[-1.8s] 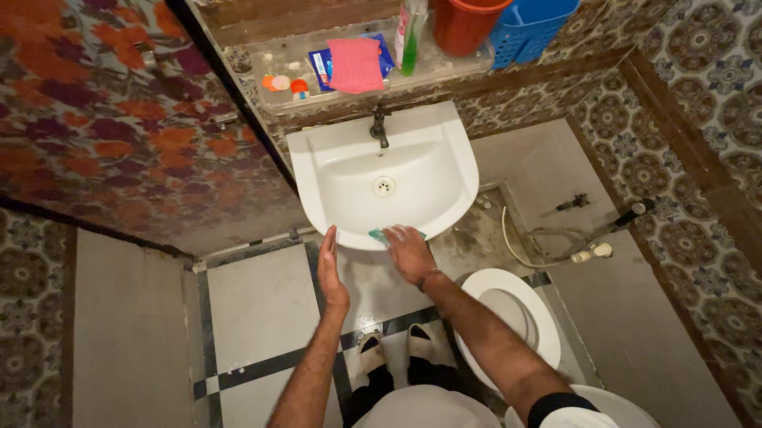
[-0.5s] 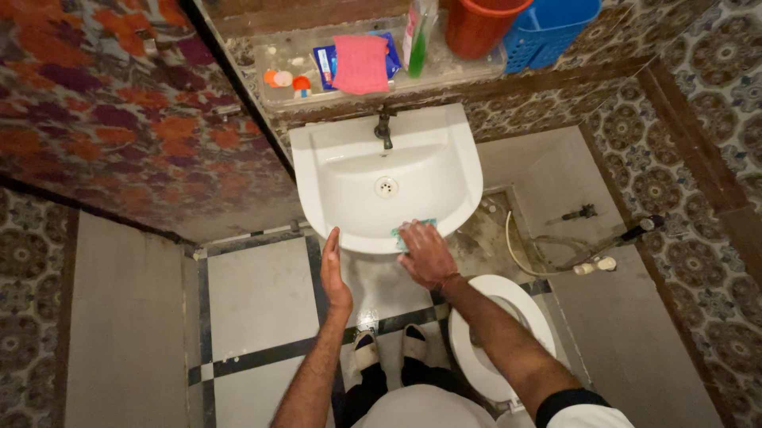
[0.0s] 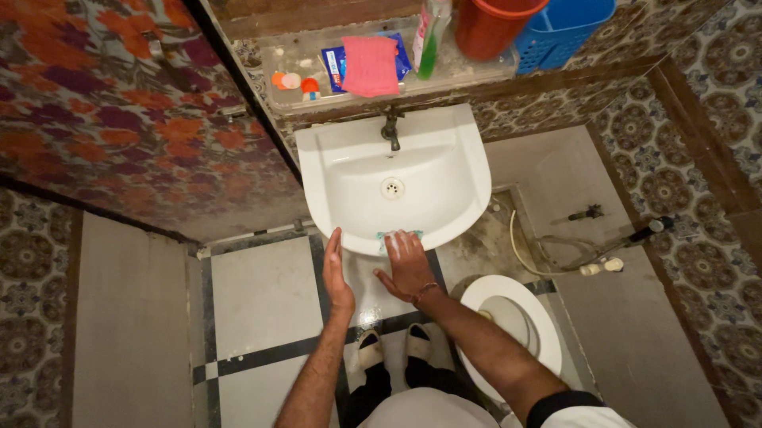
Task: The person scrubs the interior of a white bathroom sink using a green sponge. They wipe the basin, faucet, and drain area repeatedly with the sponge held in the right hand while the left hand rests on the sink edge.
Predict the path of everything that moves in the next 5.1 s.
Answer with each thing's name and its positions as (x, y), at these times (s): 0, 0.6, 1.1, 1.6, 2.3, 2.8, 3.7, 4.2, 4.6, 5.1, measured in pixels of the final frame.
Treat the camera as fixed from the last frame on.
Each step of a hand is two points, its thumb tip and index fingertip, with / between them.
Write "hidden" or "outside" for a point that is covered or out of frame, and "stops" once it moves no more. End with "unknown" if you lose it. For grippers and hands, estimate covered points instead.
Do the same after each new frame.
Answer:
green sponge: (400, 241) (372, 239) (350, 231) (343, 231) (394, 244) (424, 240) (460, 219) (478, 207) (484, 191) (481, 179)
left hand: (331, 254)/(336, 231) (316, 255)/(323, 231) (301, 260)/(306, 236) (302, 263)/(308, 239) (327, 265)/(331, 239) (344, 261)/(346, 235) (371, 246)/(373, 224) (388, 239)/(387, 217) (393, 228)/(391, 208) (395, 215)/(393, 197)
right hand: (376, 272)/(388, 235) (350, 272)/(364, 232) (336, 272)/(347, 228) (339, 273)/(342, 228) (387, 281)/(385, 239) (413, 275)/(413, 236) (441, 246)/(446, 218) (454, 229)/(466, 201) (462, 212)/(476, 186) (463, 204)/(475, 176)

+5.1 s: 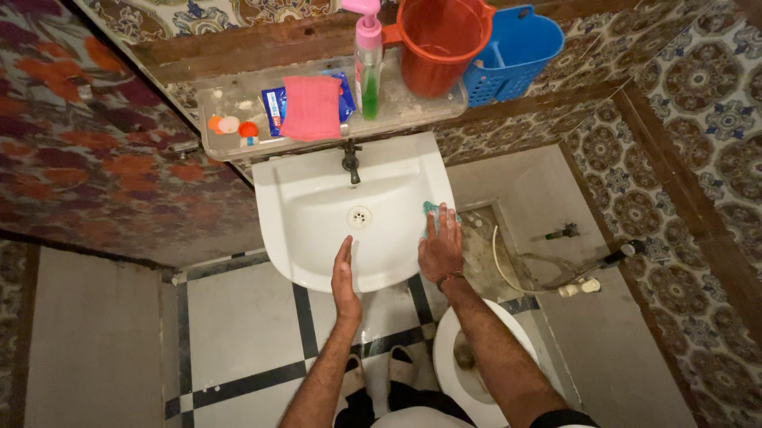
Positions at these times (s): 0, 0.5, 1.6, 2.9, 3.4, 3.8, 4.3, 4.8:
green sponge: (439, 214) (438, 198) (435, 196) (427, 169) (426, 168) (424, 157) (421, 153) (417, 148)
left hand: (342, 262)/(346, 239) (337, 258)/(341, 234) (348, 240)/(353, 219) (355, 217)/(356, 198) (353, 216)/(354, 197) (353, 205)/(354, 186) (350, 201)/(353, 183) (337, 207)/(341, 188)
right hand: (423, 240)/(433, 211) (419, 224)/(428, 196) (421, 218)/(432, 190) (418, 194)/(426, 164) (416, 193)/(426, 163) (412, 184)/(425, 150) (407, 185)/(421, 149) (401, 182)/(412, 142)

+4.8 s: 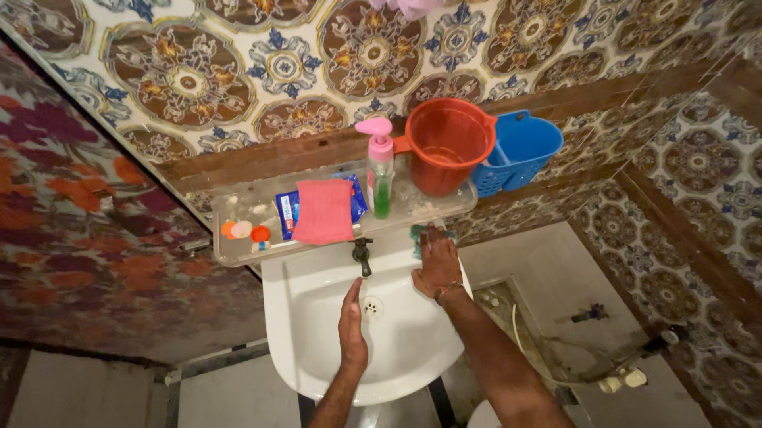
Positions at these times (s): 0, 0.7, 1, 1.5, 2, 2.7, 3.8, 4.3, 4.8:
green sponge: (431, 238) (425, 242) (421, 243) (421, 241) (415, 244) (407, 246) (395, 246) (389, 253) (396, 250)
left hand: (353, 304)/(357, 282) (339, 319)/(343, 295) (337, 319)/(340, 295) (325, 320)/(328, 296) (316, 319)/(322, 295) (327, 312)/(331, 289) (310, 313)/(315, 290) stops
right hand: (417, 272)/(426, 232) (419, 279)/(420, 239) (413, 287)/(416, 241) (408, 282)/(415, 237) (399, 287)/(405, 240) (403, 290)/(401, 248) (383, 295)/(387, 245) (388, 301)/(381, 253) (388, 296)/(391, 249)

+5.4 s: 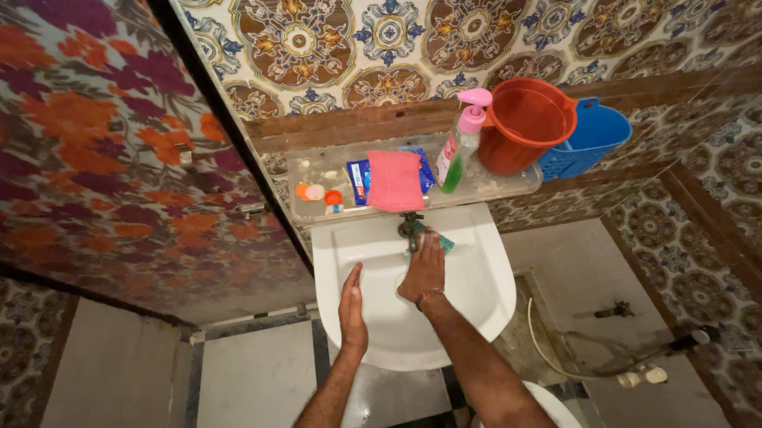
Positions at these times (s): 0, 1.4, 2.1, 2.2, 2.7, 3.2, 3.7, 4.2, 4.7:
green sponge: (432, 240) (391, 235) (385, 234) (385, 234) (384, 230) (367, 229) (352, 233) (348, 238) (342, 236)
left hand: (355, 289)/(357, 266) (341, 286)/(345, 264) (335, 288)/(339, 265) (335, 291)/(338, 268) (320, 297)/(325, 272) (308, 296)/(314, 272) (300, 300)/(304, 276) (298, 306)/(305, 281) (294, 310)/(299, 286)
right hand: (409, 274)/(424, 238) (378, 280)/(383, 234) (371, 280)/(374, 232) (374, 280)/(375, 234) (360, 254)/(375, 225) (337, 253)/(357, 223) (324, 259)/(341, 228) (324, 270)/(336, 236) (316, 266)/(328, 233)

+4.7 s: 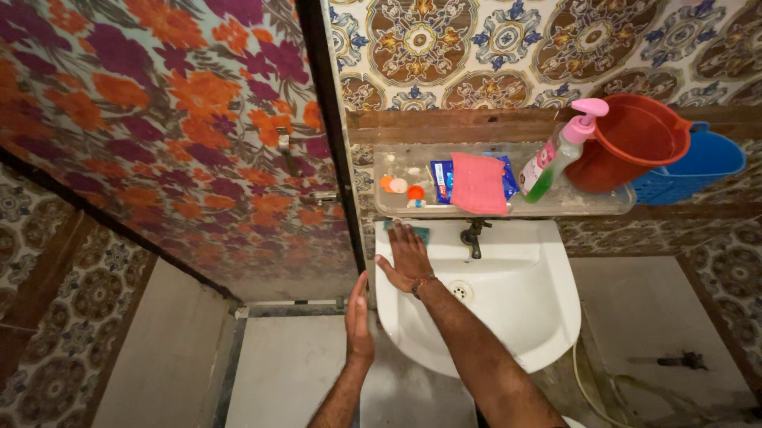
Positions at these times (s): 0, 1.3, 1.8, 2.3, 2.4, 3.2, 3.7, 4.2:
green sponge: (406, 233) (390, 266) (393, 263) (386, 284) (387, 288) (399, 309) (409, 321) (418, 323)
left hand: (359, 297)/(362, 274) (360, 304)/(365, 279) (358, 308)/(363, 283) (357, 308)/(362, 282) (358, 310)/(363, 283) (362, 324)/(368, 295) (368, 319)/(376, 291) (378, 319)/(386, 289)
right hand: (378, 259)/(392, 228) (373, 307)/(382, 266) (370, 298)/(383, 259) (367, 327)/(381, 285) (369, 330)/(383, 289) (379, 354)/(401, 307) (393, 340)/(408, 314) (403, 330)/(413, 313)

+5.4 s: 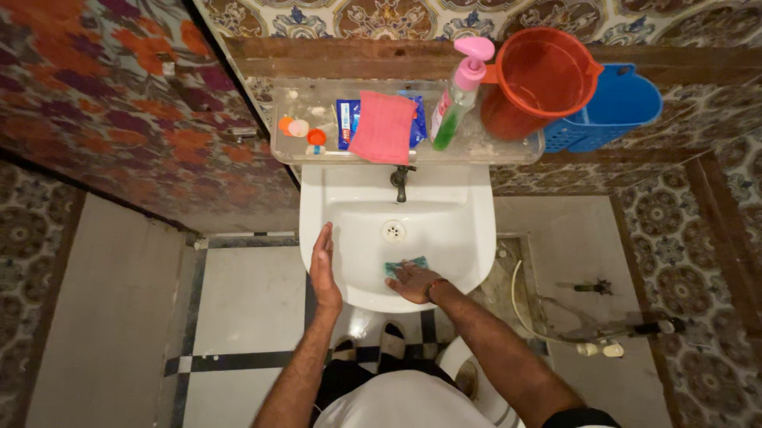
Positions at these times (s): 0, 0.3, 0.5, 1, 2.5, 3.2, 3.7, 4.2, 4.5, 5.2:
green sponge: (406, 267) (425, 255) (432, 248) (447, 231) (425, 219) (434, 239) (445, 231) (445, 211) (435, 209) (411, 228)
right hand: (388, 281)/(397, 267) (400, 273)/(417, 255) (404, 267)/(426, 247) (424, 254)/(445, 231) (401, 249)/(418, 221) (410, 258)/(428, 239) (420, 254)/(443, 234) (423, 238)/(443, 212) (412, 236)/(431, 209) (383, 251)/(404, 228)

